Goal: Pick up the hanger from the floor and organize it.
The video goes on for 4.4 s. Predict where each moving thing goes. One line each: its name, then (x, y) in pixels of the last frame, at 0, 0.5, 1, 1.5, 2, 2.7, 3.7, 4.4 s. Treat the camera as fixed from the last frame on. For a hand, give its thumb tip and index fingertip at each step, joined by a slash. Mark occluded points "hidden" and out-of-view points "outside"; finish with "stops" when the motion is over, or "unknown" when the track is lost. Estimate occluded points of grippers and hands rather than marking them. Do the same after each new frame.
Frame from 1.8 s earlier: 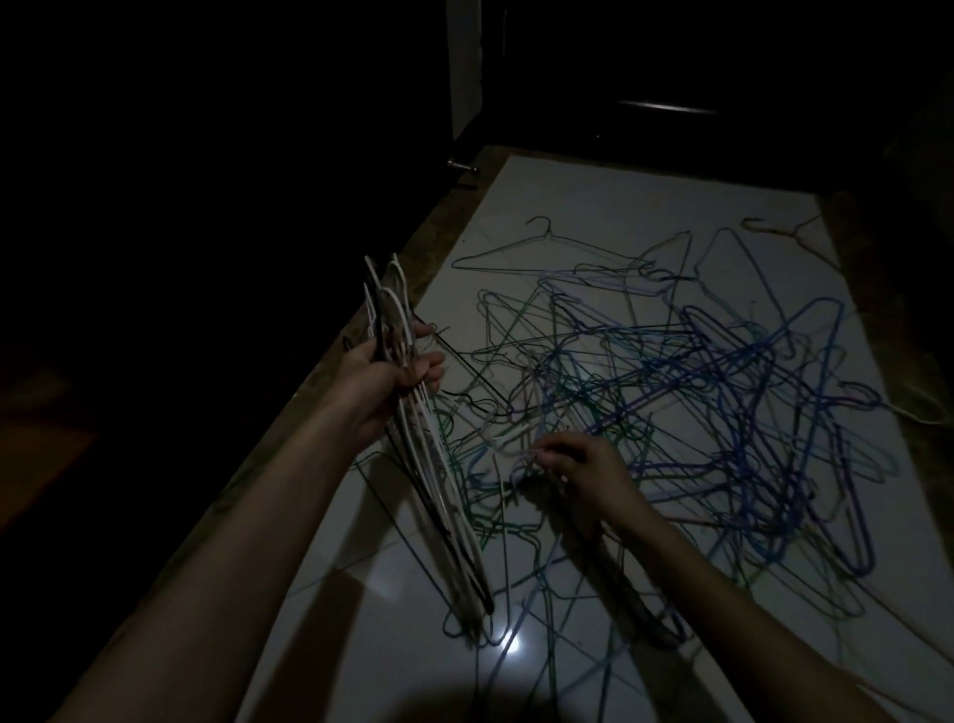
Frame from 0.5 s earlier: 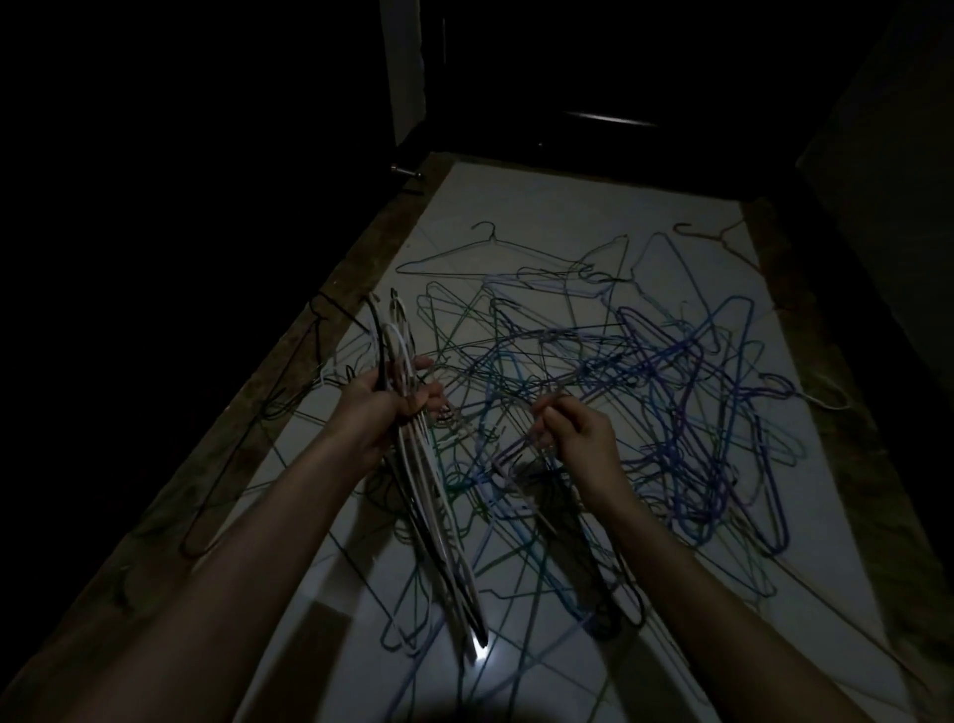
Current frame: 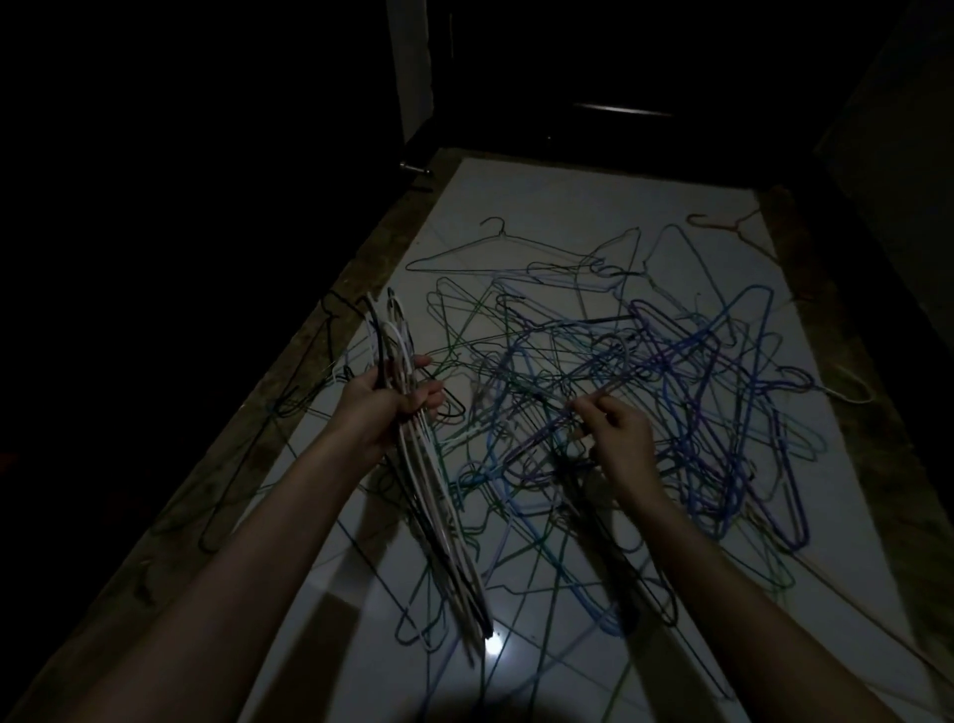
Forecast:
bunch of wire hangers: (425, 470) (428, 474) (403, 456) (446, 442) (464, 445) (466, 453) (479, 447) (527, 453)
pink hanger: (584, 484) (574, 484) (583, 436) (612, 433) (616, 434) (619, 445) (633, 416) (612, 423)
left hand: (417, 400)/(428, 367) (425, 401)/(435, 367) (409, 383)/(414, 358) (434, 373)/(426, 355) (460, 370)/(442, 369) (460, 379)/(440, 366) (479, 366)/(465, 357) (514, 376)/(522, 352)
right hand: (579, 398)/(569, 413) (564, 401)/(552, 416) (596, 348)/(577, 362) (645, 346)/(622, 361) (646, 352)/(621, 367) (640, 364)/(622, 381) (672, 335)/(648, 348) (625, 346)/(610, 340)

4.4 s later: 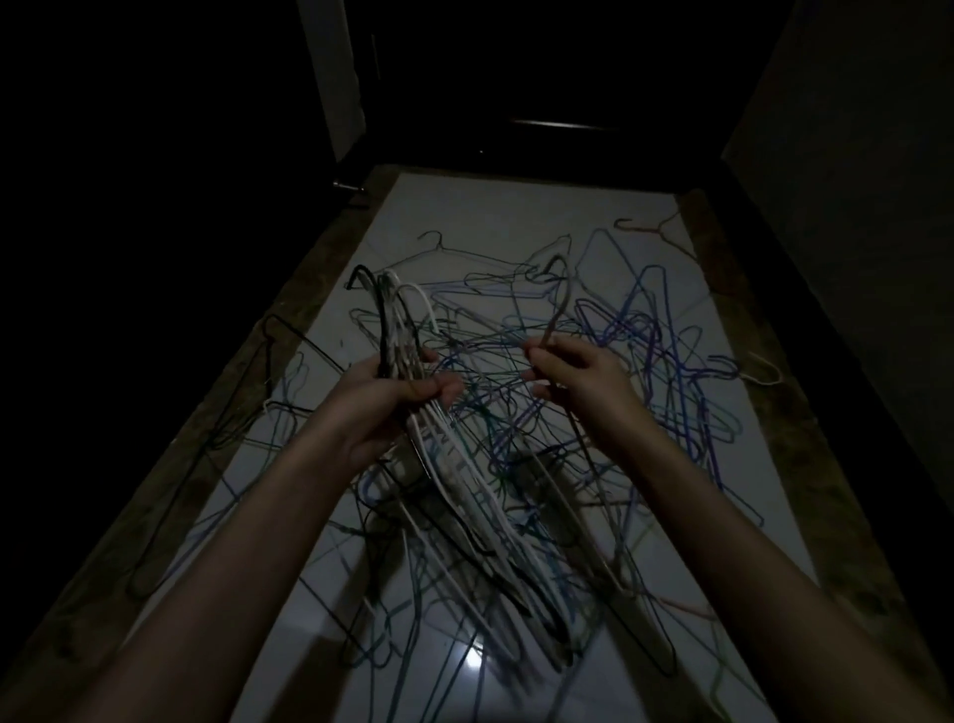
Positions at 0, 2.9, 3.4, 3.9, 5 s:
bunch of wire hangers: (447, 462) (647, 169) (625, 186) (681, 172) (376, 299)
left hand: (431, 388)/(436, 364) (581, 37)/(602, 20) (562, 58)/(573, 29) (610, 33)/(619, 8) (391, 175)/(385, 142)

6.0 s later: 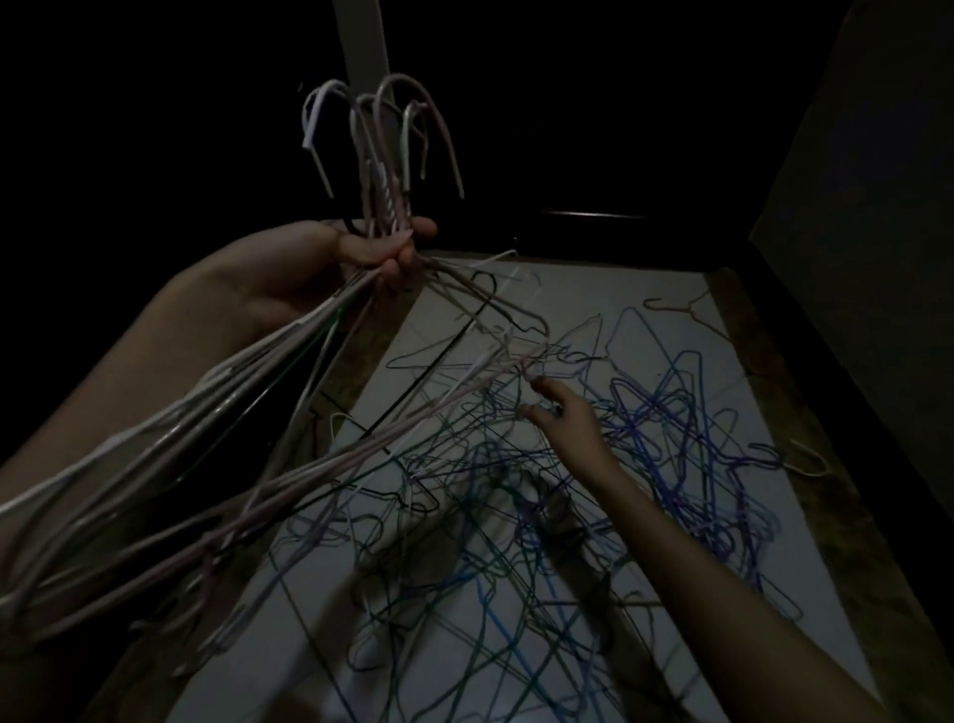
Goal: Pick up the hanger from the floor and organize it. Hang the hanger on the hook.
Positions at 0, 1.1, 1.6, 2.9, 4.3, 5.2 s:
bunch of wire hangers: (313, 388) (364, 436) (465, 459) (477, 360) hidden hidden
green wire hanger: hidden (627, 453) (650, 438) hidden hidden hidden
left hand: (420, 253)/(431, 267) (430, 327)/(434, 312) (460, 375)/(460, 353) (496, 303)/(478, 287) unknown
right hand: (522, 404)/(529, 379) (635, 376)/(632, 375) (658, 354)/(654, 357) (502, 384)/(518, 330) unknown

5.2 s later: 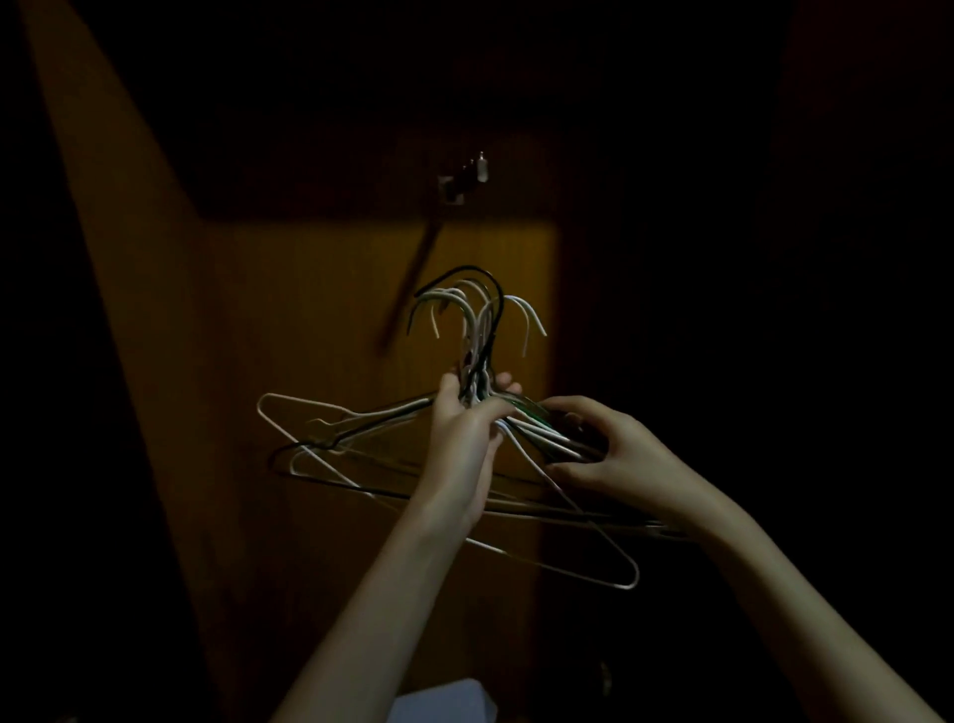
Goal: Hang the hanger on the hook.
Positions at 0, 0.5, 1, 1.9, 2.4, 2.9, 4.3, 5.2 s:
bunch of wire hangers: (470, 455) (412, 390) (436, 366) (427, 338) (422, 315) (404, 304) (401, 308) (420, 321)
green wire hanger: hidden hidden (463, 340) (464, 292) (482, 264) (462, 256) (438, 266) (435, 262)
left hand: (510, 399)/(472, 360) (441, 341)/(402, 308) (460, 323)/(421, 294) (451, 298)/(431, 265) (445, 276)/(434, 240) (430, 267)/(413, 232) (426, 271)/(399, 242) (446, 287)/(418, 247)
right hand: (545, 465)/(532, 397) (466, 369)/(464, 330) (495, 330)/(491, 322) (497, 281)/(492, 280) (526, 235)/(520, 233) (505, 232)/(499, 228) (476, 250)/(472, 239) (502, 263)/(495, 261)

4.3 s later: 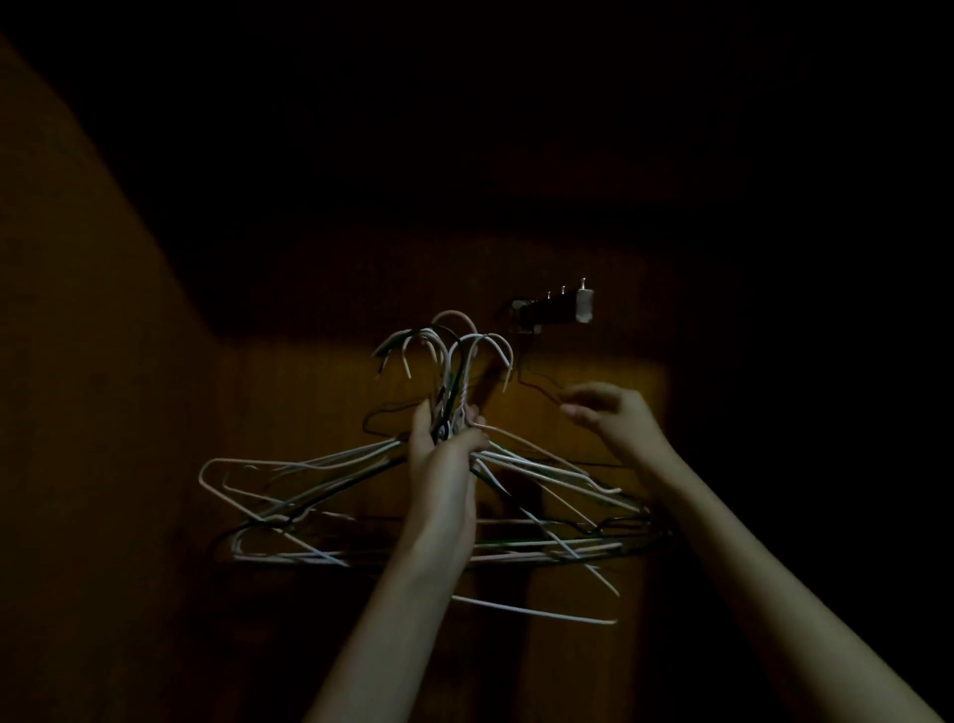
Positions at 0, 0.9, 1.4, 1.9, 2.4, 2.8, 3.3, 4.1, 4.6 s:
bunch of wire hangers: (440, 499) (464, 546) (470, 539) (454, 510) (451, 492) (456, 503) (456, 521) (470, 580) (490, 597)
pink hanger: hidden (528, 463) (570, 428) (531, 409) (521, 419) stops
green wire hanger: hidden hidden hidden hidden hidden hidden hidden (498, 552) (537, 542)
left hand: (484, 445)/(449, 393) (516, 489)/(475, 412) (514, 484)/(466, 409) (495, 457)/(456, 392) (491, 442)/(457, 383) (494, 453)/(458, 393) (492, 477)/(448, 408) (522, 515)/(472, 437) (534, 531)/(478, 450)
right hand: (563, 405)/(556, 388) (615, 451)/(604, 449) (654, 418)/(646, 406) (605, 388)/(596, 381) (582, 394)/(573, 389) (586, 402)/(578, 396) (558, 430)/(549, 419) (561, 490)/(552, 502) (614, 469)/(599, 478)

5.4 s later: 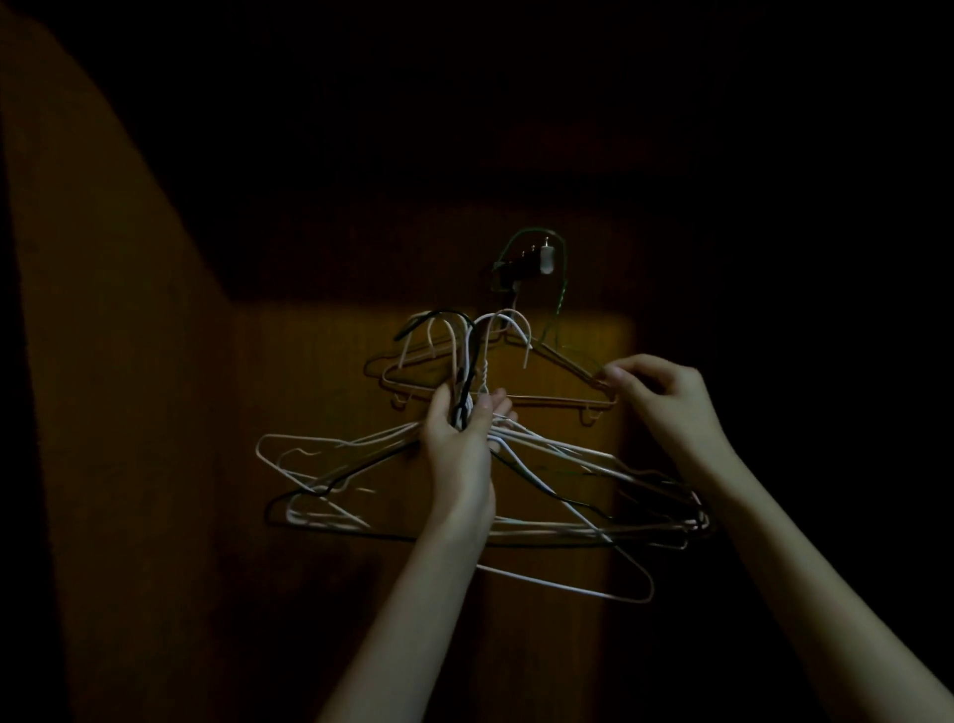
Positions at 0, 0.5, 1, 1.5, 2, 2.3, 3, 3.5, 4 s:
bunch of wire hangers: (477, 484) (476, 474) (458, 447) (445, 435) (438, 444) (438, 468) (445, 495) (467, 507) (466, 528)
green wire hanger: (537, 410) (550, 380) (519, 370) (507, 373) (501, 373) stops
white wire hanger: hidden hidden hidden hidden hidden hidden (463, 487) (482, 490) (492, 499)
left hand: (487, 403)/(462, 377) (497, 396)/(449, 372) (493, 379)/(459, 354) (475, 371)/(435, 346) (469, 385)/(430, 357) (468, 423)/(437, 374) (488, 447)/(455, 385) (510, 456)/(469, 396) (517, 477)/(486, 406)
right hand: (609, 365)/(595, 368) (608, 351)/(603, 339) (569, 339)/(561, 333) (564, 346)/(556, 338) (556, 352)/(555, 336) (529, 380)/(520, 368) (507, 436)/(497, 435) (504, 419)/(498, 414) (496, 422)/(485, 424)

